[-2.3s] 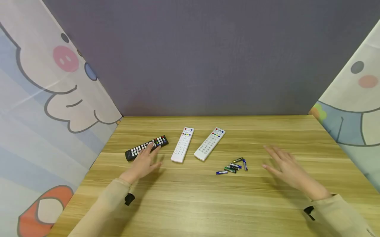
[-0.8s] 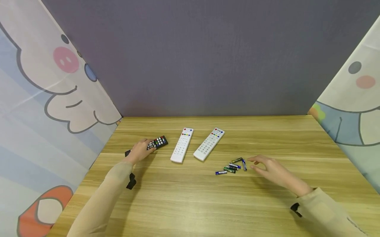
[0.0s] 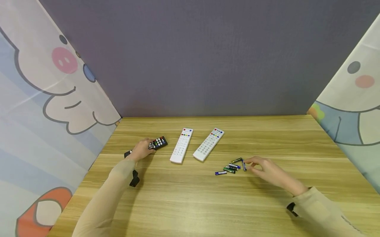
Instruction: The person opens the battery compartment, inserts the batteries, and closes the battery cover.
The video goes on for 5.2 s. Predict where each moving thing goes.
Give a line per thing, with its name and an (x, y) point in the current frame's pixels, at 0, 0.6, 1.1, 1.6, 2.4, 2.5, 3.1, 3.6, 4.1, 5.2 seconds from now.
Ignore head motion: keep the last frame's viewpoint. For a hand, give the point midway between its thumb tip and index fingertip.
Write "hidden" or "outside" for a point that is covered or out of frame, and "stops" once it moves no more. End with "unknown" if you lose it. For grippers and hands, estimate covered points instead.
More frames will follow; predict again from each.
black remote control: (148, 146) (150, 146) (157, 148) (166, 149) (184, 153) (186, 154) (193, 157) (195, 158) (197, 156) (201, 158)
black battery cover: hidden hidden hidden hidden hidden hidden (201, 174) (207, 173) (211, 171) (218, 169)
left hand: (152, 147) (154, 147) (160, 145) (168, 144) (182, 146) (184, 146) stops
right hand: (249, 168) (246, 169) (242, 169) (238, 170) (228, 173) (226, 173) (219, 172) (216, 169) (211, 171) (213, 174)

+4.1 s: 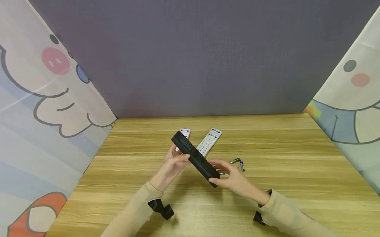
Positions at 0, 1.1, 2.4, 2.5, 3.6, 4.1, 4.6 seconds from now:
black battery cover: (210, 172) (216, 171) stops

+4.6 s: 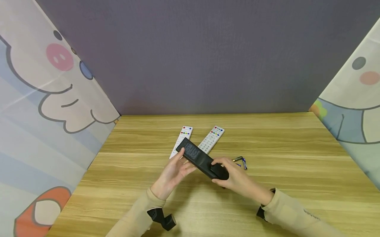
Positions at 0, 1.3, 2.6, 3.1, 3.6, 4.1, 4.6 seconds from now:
black remote control: (201, 161) (199, 162) (189, 160) stops
black battery cover: (219, 170) (226, 160) (255, 155) (262, 153) (265, 152) stops
left hand: (186, 150) (179, 149) (168, 149) stops
right hand: (213, 175) (227, 163) (254, 152) (261, 153) (263, 153) (264, 153) (260, 153)

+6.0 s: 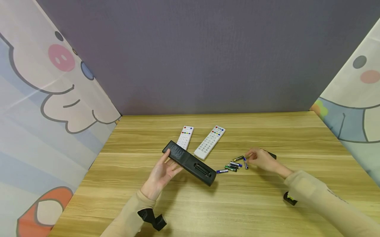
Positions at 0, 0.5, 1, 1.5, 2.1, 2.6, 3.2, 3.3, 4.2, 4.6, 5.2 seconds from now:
black remote control: (189, 163) (190, 163) (190, 163) (190, 163) (191, 164) (193, 164) (197, 164) stops
blue and white battery: (246, 163) (246, 163) (249, 163) (248, 161) (238, 159) (231, 159) (223, 162) (222, 162) (213, 168) (213, 169) (212, 172)
left hand: (170, 151) (170, 152) (170, 152) (170, 152) (171, 152) (174, 152) (177, 151) (178, 151) stops
right hand: (248, 162) (246, 163) (249, 164) (247, 160) (239, 160) (231, 160) (223, 161) (222, 162) (212, 167) (211, 168) (210, 176)

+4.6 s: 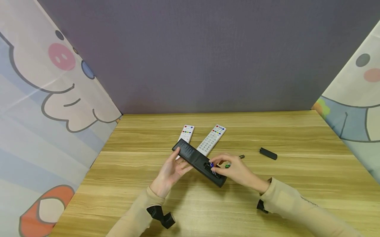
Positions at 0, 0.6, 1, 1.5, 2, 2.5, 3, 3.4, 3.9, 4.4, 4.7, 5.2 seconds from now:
blue and white battery: (213, 169) (212, 171) (212, 174) (212, 175) (213, 176) (214, 177) (214, 177) (213, 176) (212, 177) (211, 175) stops
right hand: (211, 168) (210, 175) (209, 183) (210, 183) (210, 184) (211, 183) (211, 184) (211, 184) (211, 184) (211, 186) (211, 186) (223, 177)

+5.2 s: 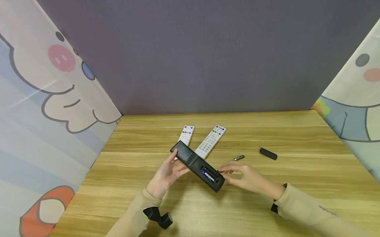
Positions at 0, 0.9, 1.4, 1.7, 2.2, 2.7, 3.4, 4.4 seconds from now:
right hand: (223, 177) (242, 162) (244, 160) (244, 159) (241, 160) (240, 162) (241, 162) (237, 164)

